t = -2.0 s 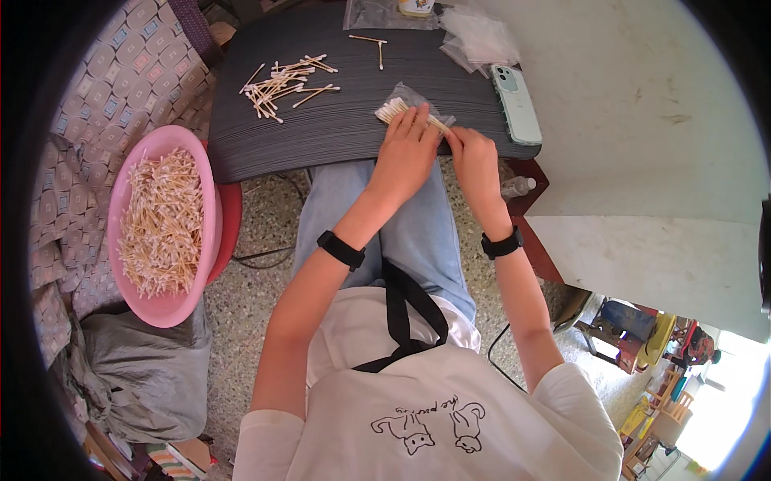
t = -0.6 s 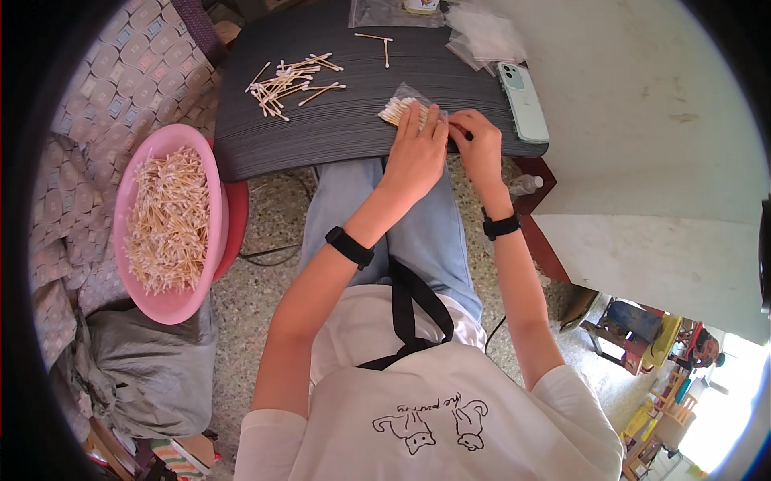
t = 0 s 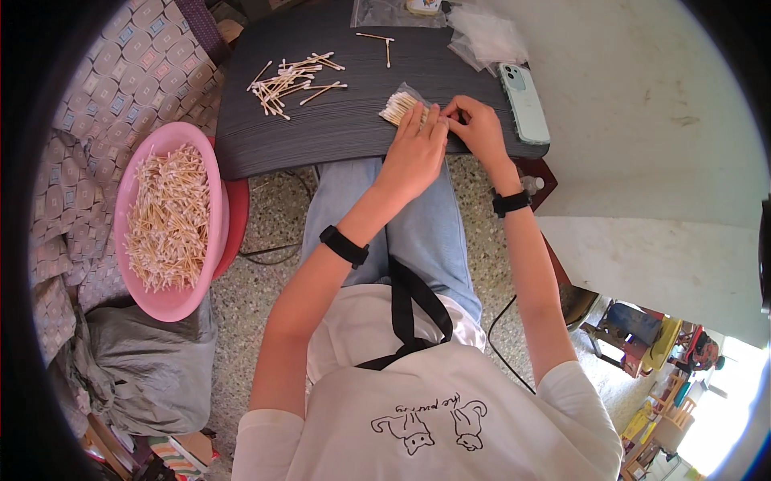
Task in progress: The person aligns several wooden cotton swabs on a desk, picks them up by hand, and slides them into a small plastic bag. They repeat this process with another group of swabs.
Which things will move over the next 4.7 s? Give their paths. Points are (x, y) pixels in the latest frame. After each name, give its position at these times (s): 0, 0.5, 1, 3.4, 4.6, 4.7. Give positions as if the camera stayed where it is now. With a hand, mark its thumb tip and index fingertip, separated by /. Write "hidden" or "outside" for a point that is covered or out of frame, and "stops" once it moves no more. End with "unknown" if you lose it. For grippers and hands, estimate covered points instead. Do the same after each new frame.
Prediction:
small clear plastic bag of cotton swabs: (413, 112) (412, 111) (411, 110) (463, 103) stops
bundle of wooden cotton swabs: hidden hidden hidden (318, 80) (339, 95) (350, 104)
left hand: (444, 138)/(442, 119) (443, 136)/(439, 118) (449, 138)/(437, 117) (314, 99)/(287, 75) stops
right hand: (441, 120)/(449, 115) (438, 115)/(444, 109) (449, 115)/(449, 105) (329, 94)/(316, 62) (356, 105)/(359, 99) (364, 115)/(365, 108)

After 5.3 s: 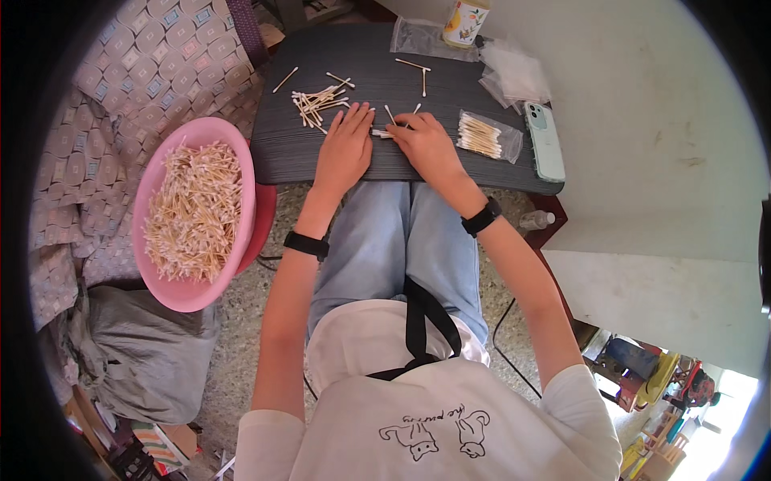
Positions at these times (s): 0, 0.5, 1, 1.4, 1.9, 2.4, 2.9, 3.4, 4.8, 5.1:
bundle of wooden cotton swabs: (390, 130) (403, 139) (399, 152) (406, 141) (409, 141) (406, 140) (401, 137) (405, 142) stops
left hand: (367, 135)/(375, 112) (388, 149)/(394, 122) (391, 173)/(392, 141) (394, 170)/(391, 133) (400, 162)/(398, 133) unknown
right hand: (394, 140)/(389, 124) (417, 147)/(411, 131) (399, 177)/(399, 145) (411, 165)/(414, 130) (418, 176)/(418, 148) (411, 135)/(422, 132) (418, 125)/(415, 121) (426, 178)/(424, 154) unknown

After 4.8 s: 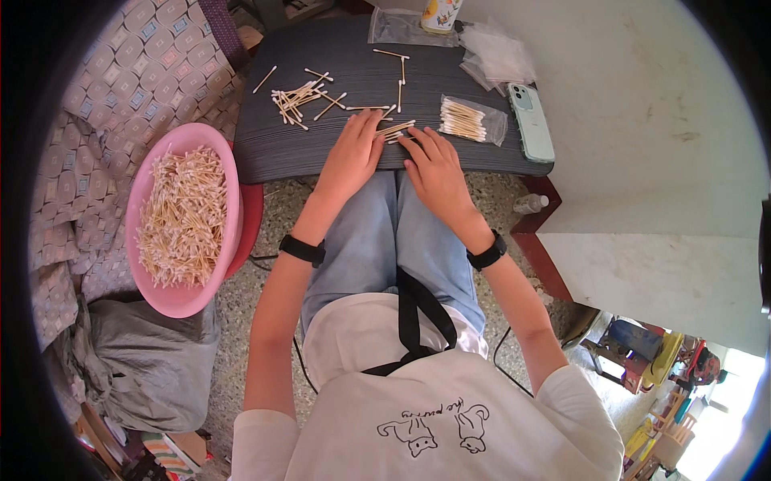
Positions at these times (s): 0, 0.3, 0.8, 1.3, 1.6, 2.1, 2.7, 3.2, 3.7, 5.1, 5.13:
left hand: (382, 134)/(385, 112) (384, 135)/(386, 114) (387, 141)/(397, 113) (381, 138)/(375, 105) (382, 166)/(376, 131) (385, 159)/(369, 124) (382, 143)/(378, 114) (362, 111)/(365, 95) (369, 123)/(358, 93) (381, 137)/(376, 130) (381, 136)/(376, 129)

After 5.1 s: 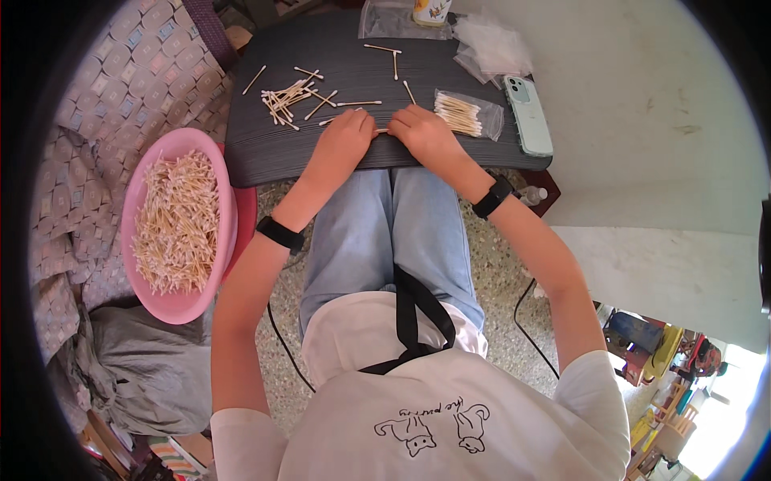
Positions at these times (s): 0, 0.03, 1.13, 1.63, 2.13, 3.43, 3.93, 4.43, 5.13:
small clear plastic bag of cotton swabs: (467, 114) (467, 114) (467, 114) (467, 114) (467, 114) (467, 114) (457, 120) (451, 119) (448, 119)
bundle of wooden cotton swabs: (382, 131) (382, 131) (383, 136) (384, 138) (410, 180) (515, 135) (477, 141) (469, 132) hidden
left hand: (374, 134)/(368, 127) (373, 133)/(368, 127) (375, 143)/(369, 133) (376, 146)/(373, 136) (397, 189)/(407, 170) (441, 157)/(446, 144) (471, 150)/(463, 140) (467, 147)/(462, 139) (466, 146)/(464, 134)
right hand: (397, 135)/(395, 131) (397, 134)/(395, 131) (402, 142)/(395, 133) (402, 144)/(397, 134) (414, 179)/(412, 194) (523, 141)/(522, 146) (486, 151)/(485, 154) (479, 139)/(483, 143) (472, 128)/(476, 125)

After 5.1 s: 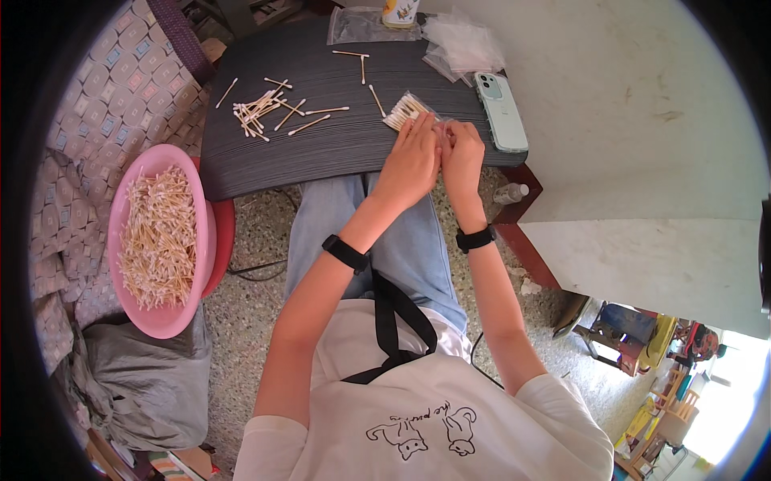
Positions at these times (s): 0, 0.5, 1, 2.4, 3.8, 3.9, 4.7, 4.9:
small clear plastic bag of cotton swabs: (419, 120) (416, 118) (414, 117) (422, 118) (439, 115) stops
left hand: (438, 147)/(435, 134) (436, 145)/(433, 138) (436, 143)/(432, 136) (445, 158)/(443, 122) (244, 104)/(251, 92) (247, 103)/(257, 91) (310, 132)/(304, 103) (307, 129)/(297, 103)
right hand: (443, 128)/(447, 125) (446, 140)/(449, 132) (439, 136)/(440, 126) (462, 117)/(459, 111) (327, 101)/(315, 91) (325, 105)/(312, 95) (324, 119)/(315, 111) (334, 125)/(325, 117)

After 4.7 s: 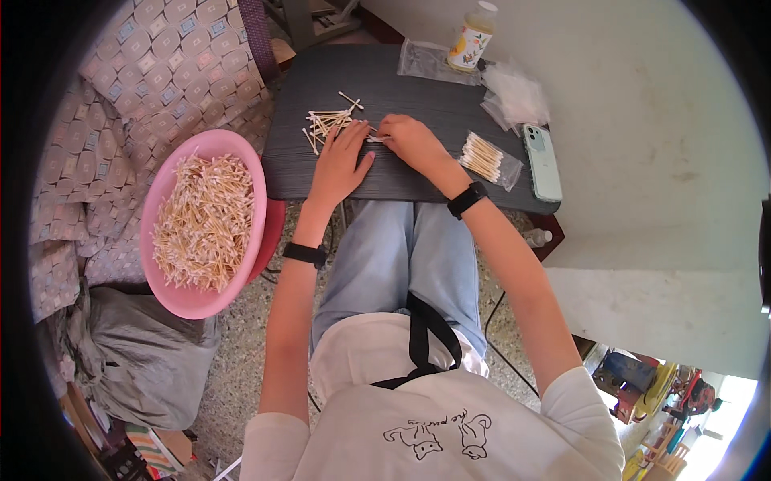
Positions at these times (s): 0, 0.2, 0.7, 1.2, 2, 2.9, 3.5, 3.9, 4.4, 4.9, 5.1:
bundle of wooden cotton swabs: (375, 137) (380, 144) (373, 134) (378, 142) (408, 144) (415, 152) (419, 159) stops
left hand: (371, 154)/(369, 126) (369, 151)/(363, 124) (359, 151)/(367, 131) (361, 152)/(369, 137) (394, 162)/(398, 136) (396, 159)/(401, 137) (400, 160)/(406, 141) (410, 150)/(404, 135) (397, 158)/(399, 139) (402, 166)/(409, 142) (402, 150)/(404, 128)
right hand: (384, 144)/(377, 135) (393, 151)/(385, 142) (378, 140)/(371, 121) (391, 142)/(380, 132) (421, 152)/(410, 138) (439, 160)/(433, 149) (440, 147)/(436, 139) (436, 149)/(434, 143) (421, 148)/(409, 140) (432, 162)/(417, 148) (429, 159)/(414, 142)

